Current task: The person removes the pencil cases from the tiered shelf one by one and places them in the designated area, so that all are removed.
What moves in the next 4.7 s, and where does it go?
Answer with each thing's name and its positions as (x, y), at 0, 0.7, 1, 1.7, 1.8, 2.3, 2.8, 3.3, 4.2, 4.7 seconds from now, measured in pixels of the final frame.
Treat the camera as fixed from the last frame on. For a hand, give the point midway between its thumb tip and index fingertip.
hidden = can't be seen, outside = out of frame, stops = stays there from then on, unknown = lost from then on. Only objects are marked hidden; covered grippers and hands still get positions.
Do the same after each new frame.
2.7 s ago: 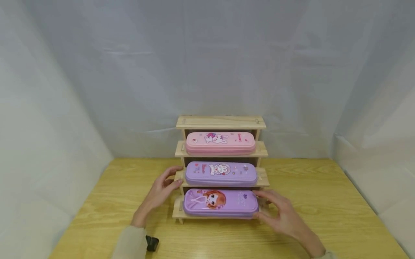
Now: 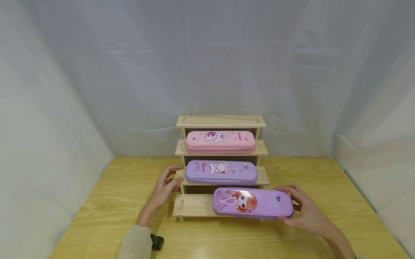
purple pencil case with cartoon girl: (253, 202) (267, 203) (272, 202) (289, 204) (291, 205) (301, 206) (318, 195) (308, 186) (293, 181) (286, 181)
right hand: (267, 201) (283, 201) (289, 201) (307, 202) (309, 203) (319, 204) (335, 201) (319, 194) (299, 190) (286, 192)

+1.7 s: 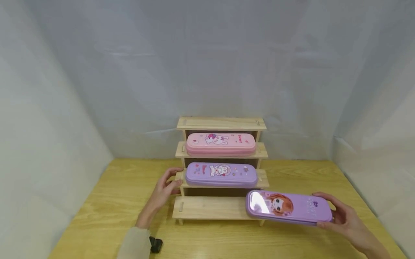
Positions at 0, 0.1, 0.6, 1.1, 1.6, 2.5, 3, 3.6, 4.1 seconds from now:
purple pencil case with cartoon girl: (289, 207) (291, 208) (301, 209) (319, 198) (308, 188) (292, 183) (285, 183) stops
right hand: (307, 205) (309, 206) (319, 207) (335, 204) (319, 197) (299, 193) (286, 195) stops

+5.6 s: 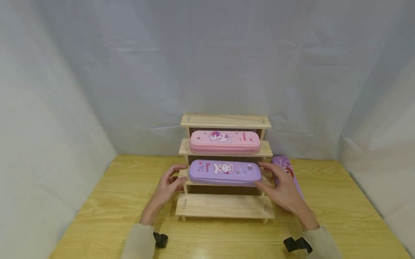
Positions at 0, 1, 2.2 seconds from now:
lavender pencil case with bunny: (225, 172) (226, 173) (251, 177)
right hand: (250, 172) (244, 174) (265, 181)

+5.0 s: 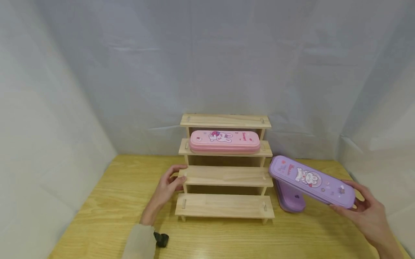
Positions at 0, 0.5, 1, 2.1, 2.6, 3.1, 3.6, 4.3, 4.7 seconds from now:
lavender pencil case with bunny: (311, 182) (321, 183) (326, 180) (322, 182) (317, 184) stops
right hand: (328, 192) (332, 191) (332, 190) (326, 192) (319, 198) (320, 197) (313, 181) (280, 155) (267, 149)

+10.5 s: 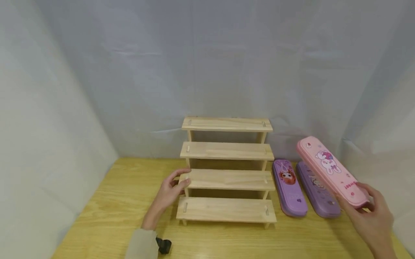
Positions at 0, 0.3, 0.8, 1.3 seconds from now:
pink pencil case with bunny: (333, 171) (341, 177) (353, 184) (352, 190)
right hand: (339, 189) (347, 193) (358, 197) (358, 200)

